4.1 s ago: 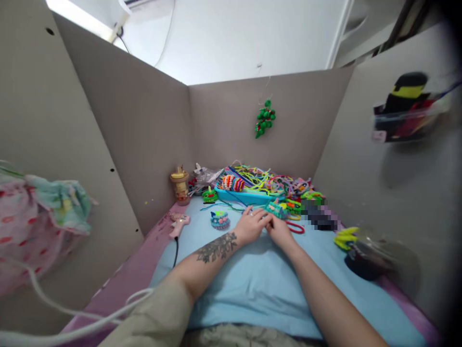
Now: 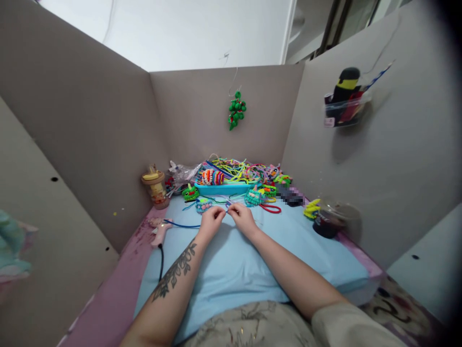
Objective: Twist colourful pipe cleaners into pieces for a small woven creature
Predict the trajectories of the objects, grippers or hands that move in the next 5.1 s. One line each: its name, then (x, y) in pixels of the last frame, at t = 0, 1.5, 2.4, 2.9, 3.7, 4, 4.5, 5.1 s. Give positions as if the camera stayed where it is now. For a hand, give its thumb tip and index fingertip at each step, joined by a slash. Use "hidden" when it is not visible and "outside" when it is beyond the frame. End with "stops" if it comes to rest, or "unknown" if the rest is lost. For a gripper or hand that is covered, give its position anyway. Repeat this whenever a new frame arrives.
long blue pipe cleaner: (192, 227) (235, 168) (215, 172) (232, 176) (254, 210) (268, 217) (266, 213) (245, 198)

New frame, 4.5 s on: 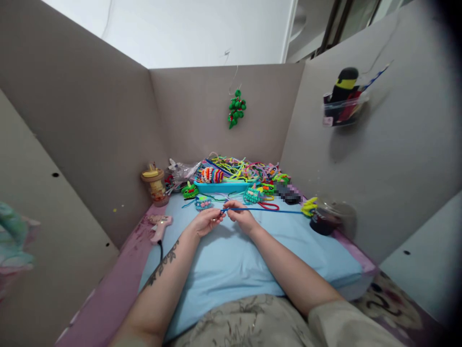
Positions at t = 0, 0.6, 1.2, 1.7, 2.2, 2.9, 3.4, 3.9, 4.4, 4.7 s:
long blue pipe cleaner: (264, 210) (243, 196) (243, 181) (242, 181) (241, 187) (254, 193) (253, 197) stops

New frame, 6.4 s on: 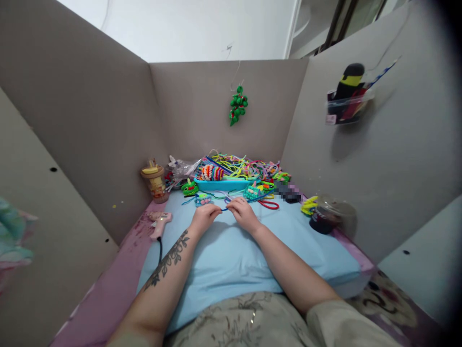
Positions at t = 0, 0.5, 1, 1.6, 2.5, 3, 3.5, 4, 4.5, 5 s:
long blue pipe cleaner: (254, 198) (255, 198) (252, 186) (202, 181) (186, 201) (188, 197) (201, 179) (218, 172) (196, 179) (210, 170)
left hand: (221, 212)/(222, 212) (222, 212)/(225, 212) (225, 216)/(225, 217) (221, 209)/(218, 210) (220, 205)/(220, 205) (217, 203)/(215, 201) (221, 207)/(222, 203) (223, 211)/(220, 213) (221, 206)/(219, 208) (223, 207)/(222, 205)
right hand: (230, 208)/(225, 209) (230, 208)/(226, 210) (227, 211)/(222, 211) (222, 212)/(222, 210) (225, 209)/(224, 210) (229, 206)/(229, 209) (225, 208)/(228, 211) (221, 212)/(223, 215) (223, 210)/(219, 209) (224, 208)/(221, 210)

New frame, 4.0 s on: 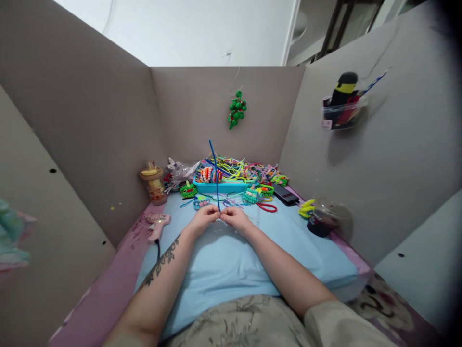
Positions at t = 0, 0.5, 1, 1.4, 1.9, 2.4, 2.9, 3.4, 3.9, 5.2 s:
long blue pipe cleaner: (217, 174) (195, 181) (209, 173) (213, 178) (188, 184) (183, 198) (192, 184) (192, 185) (199, 187) (201, 188)
left hand: (221, 213)/(219, 216) (220, 208)/(218, 211) (221, 209)/(221, 207) (220, 209)/(222, 206) (220, 209)/(220, 207) (218, 206)/(219, 208) (221, 208)/(220, 213) (218, 206)/(216, 212) stops

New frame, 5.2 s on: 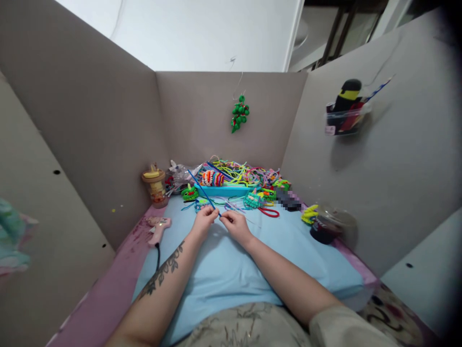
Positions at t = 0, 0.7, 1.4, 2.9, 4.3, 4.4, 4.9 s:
long blue pipe cleaner: (203, 191) (218, 179) (233, 184) (253, 220) (251, 234) (252, 230) (254, 215)
right hand: (221, 218)/(221, 221) (227, 215)/(217, 210) (222, 214)/(218, 214) (224, 214)/(220, 212) (224, 214)/(219, 212) (224, 214)/(220, 213) (228, 212)/(225, 213)

